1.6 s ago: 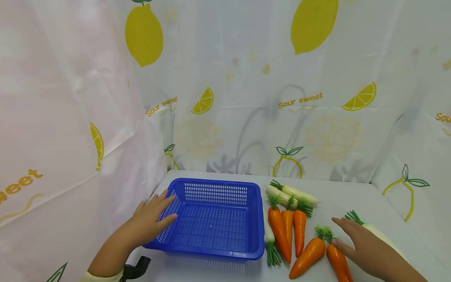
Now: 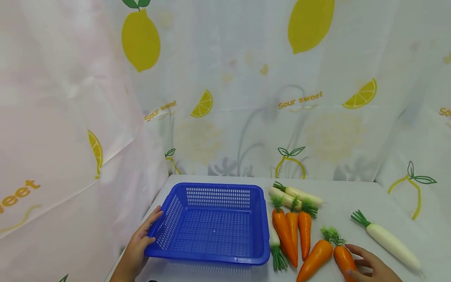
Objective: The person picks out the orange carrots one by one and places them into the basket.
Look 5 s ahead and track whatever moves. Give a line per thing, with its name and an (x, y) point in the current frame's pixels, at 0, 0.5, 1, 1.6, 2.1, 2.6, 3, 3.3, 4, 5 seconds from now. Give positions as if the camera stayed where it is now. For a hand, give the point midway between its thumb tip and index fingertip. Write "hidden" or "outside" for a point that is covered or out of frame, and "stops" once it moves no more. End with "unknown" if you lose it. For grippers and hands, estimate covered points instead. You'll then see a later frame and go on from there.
orange toy carrot: (345, 262) (345, 262) (345, 262) (345, 262) (345, 258) (346, 255) (344, 254) (342, 253) (338, 251) (321, 247)

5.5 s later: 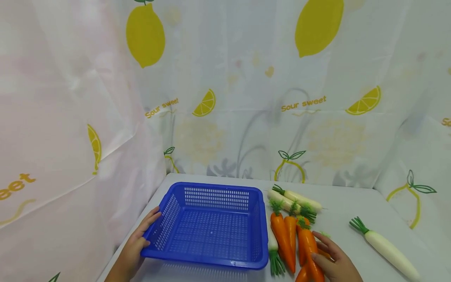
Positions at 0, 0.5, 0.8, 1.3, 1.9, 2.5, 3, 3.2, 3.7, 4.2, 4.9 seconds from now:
orange toy carrot: (310, 251) (300, 246) (296, 242) (289, 232) (277, 225) (265, 222) (258, 219) (253, 219) (243, 219) (237, 220) (227, 216)
right hand: (308, 240) (299, 237) (294, 231) (287, 222) (276, 214) (263, 209) (256, 207) (251, 207) (240, 207) (234, 206) (225, 204)

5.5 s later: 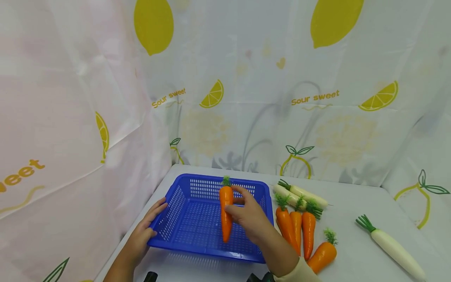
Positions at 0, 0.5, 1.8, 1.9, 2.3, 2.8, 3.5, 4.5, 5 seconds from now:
orange toy carrot: (226, 209) (220, 210) (197, 213) (194, 214) (190, 215) (185, 214) (182, 221) stops
right hand: (224, 197) (217, 197) (194, 202) (192, 202) (187, 202) (185, 202) (188, 204) (201, 207) (209, 210)

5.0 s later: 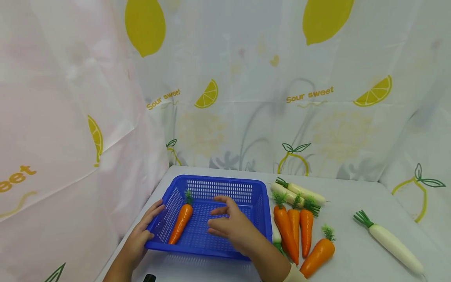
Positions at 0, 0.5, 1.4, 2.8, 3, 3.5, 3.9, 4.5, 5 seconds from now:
right hand: (206, 211) (217, 212) (245, 216) (285, 228) (287, 233) (297, 240) (308, 241) (318, 245) (318, 251)

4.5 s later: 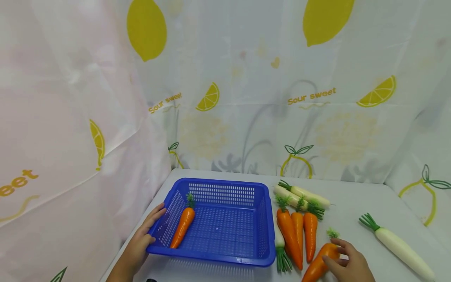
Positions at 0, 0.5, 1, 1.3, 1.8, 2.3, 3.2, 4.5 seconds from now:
right hand: (323, 250) (323, 256) (321, 254) (321, 254) (324, 255) (323, 253) (320, 248) (308, 238)

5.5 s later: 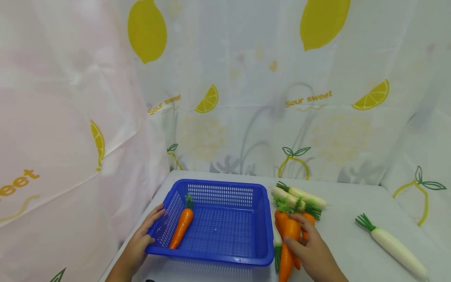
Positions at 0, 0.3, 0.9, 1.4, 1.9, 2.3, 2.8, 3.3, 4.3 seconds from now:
plump orange toy carrot: (289, 245) (282, 241) (266, 237) (254, 227) (240, 223) (233, 223) (221, 221) (214, 216) (199, 209)
right hand: (282, 226) (275, 222) (259, 216) (248, 208) (234, 205) (226, 206) (214, 204) (207, 200) (195, 195)

